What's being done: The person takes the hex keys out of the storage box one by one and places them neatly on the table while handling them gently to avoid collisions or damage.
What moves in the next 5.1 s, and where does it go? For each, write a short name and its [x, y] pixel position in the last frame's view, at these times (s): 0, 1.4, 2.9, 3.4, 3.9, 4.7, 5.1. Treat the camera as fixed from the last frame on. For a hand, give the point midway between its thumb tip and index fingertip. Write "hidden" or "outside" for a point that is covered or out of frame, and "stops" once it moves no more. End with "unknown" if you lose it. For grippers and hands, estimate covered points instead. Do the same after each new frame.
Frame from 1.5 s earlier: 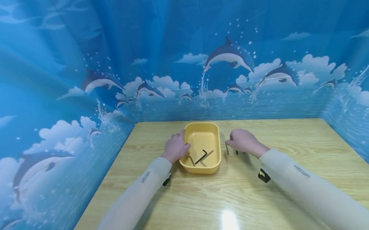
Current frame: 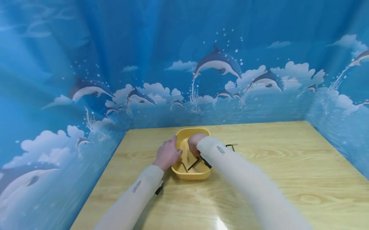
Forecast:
black hex key: [194, 164] [195, 157] [213, 146] [234, 152] [242, 151] [247, 153] [247, 154]
right hand: [196, 155] [195, 147] [215, 139] [228, 143] [237, 144] [246, 147] [247, 148]

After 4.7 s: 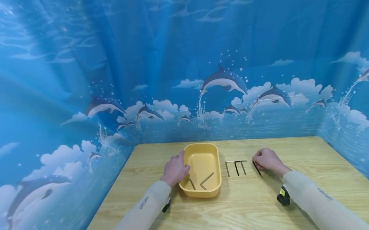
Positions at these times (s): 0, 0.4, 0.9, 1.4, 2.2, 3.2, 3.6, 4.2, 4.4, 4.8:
right hand: [255, 161] [256, 163] [254, 160] [256, 168] [254, 167] [252, 167] [252, 167] [249, 164] [247, 163] [237, 159]

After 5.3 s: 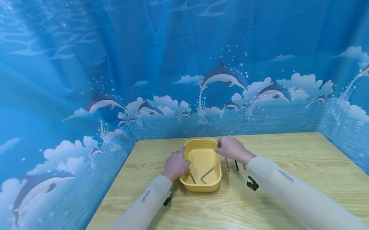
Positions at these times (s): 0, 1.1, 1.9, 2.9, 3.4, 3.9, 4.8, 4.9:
small silver hex key: [193, 178] [193, 178] [193, 178] [196, 173] [199, 173] [202, 168] [212, 157] [216, 157]
right hand: [217, 151] [198, 168] [190, 176] [194, 172] [194, 168] [202, 163] [211, 156] [215, 154]

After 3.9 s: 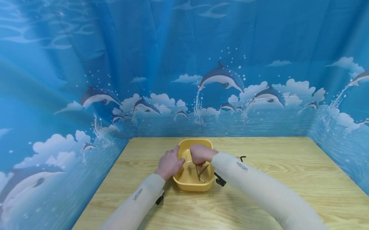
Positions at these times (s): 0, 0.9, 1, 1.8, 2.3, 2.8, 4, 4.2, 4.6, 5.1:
small silver hex key: [196, 167] [207, 157] [211, 157] [242, 159] [253, 160] hidden [252, 163] [252, 162] [250, 162] [251, 165]
right hand: [197, 162] [206, 156] [210, 155] [240, 158] [253, 161] [252, 164] [254, 165] [253, 164] stops

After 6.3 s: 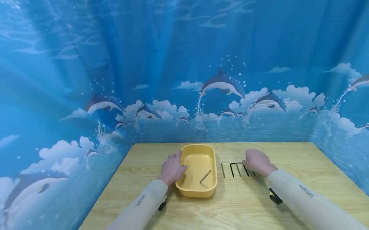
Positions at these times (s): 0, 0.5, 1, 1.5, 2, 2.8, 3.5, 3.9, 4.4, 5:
large silver hex key: [205, 177] [205, 177] [205, 177] [205, 177] [203, 180] [202, 177] [200, 175] [202, 170] [211, 164] [230, 161]
right hand: [247, 164] [221, 162] [205, 167] [200, 168] [205, 178] [201, 177] [201, 175] [204, 168] [210, 166] [230, 162]

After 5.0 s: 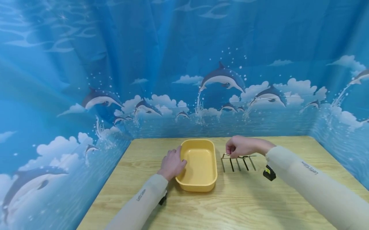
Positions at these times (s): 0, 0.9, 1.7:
large silver hex key: [230, 156] [257, 159] [264, 161]
right hand: [230, 157] [254, 160] [262, 162]

